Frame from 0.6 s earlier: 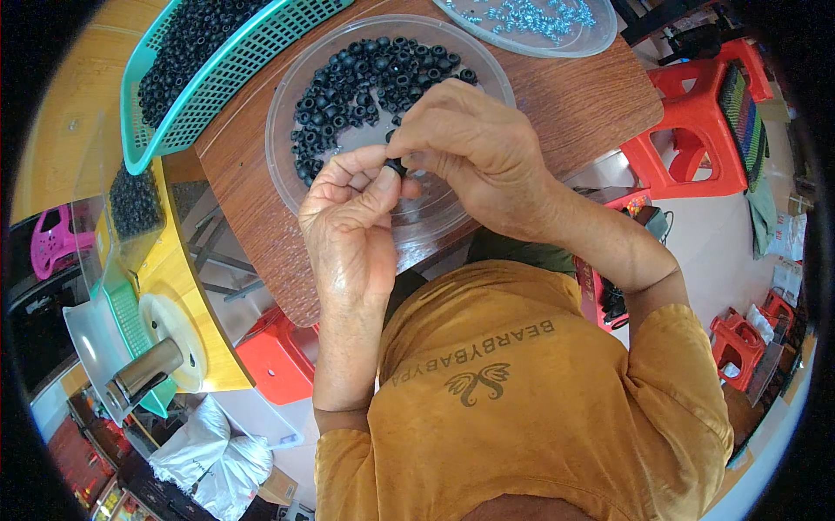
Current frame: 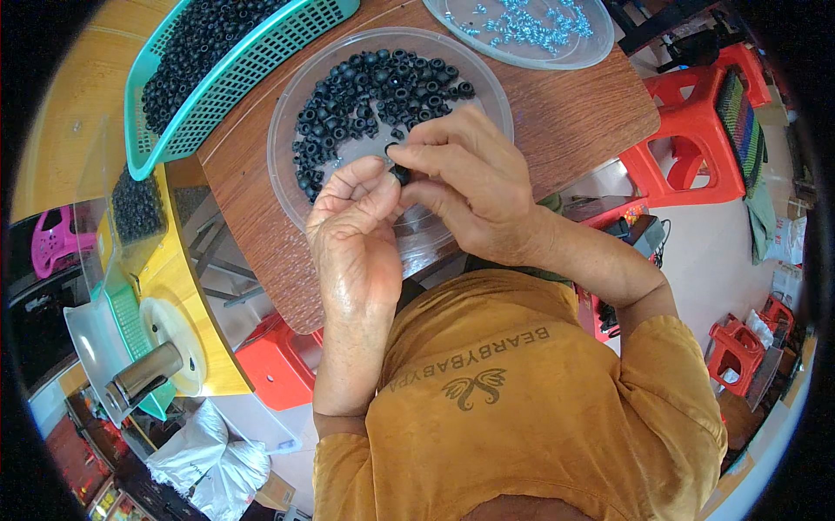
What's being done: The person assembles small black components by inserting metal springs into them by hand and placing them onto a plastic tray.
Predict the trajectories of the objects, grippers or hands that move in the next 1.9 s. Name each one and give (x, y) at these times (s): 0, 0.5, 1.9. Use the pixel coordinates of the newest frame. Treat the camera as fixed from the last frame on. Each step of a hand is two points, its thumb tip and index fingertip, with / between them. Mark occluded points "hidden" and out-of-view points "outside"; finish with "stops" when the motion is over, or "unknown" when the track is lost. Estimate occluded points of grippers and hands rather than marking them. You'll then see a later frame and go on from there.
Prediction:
small black round plastic component: (401, 173) hidden (328, 149)
left hand: (384, 184)/(371, 165) (394, 193)/(380, 175) (325, 159)/(310, 135)
right hand: (414, 186)/(402, 155) (421, 203)/(407, 173) (393, 64)/(375, 43)

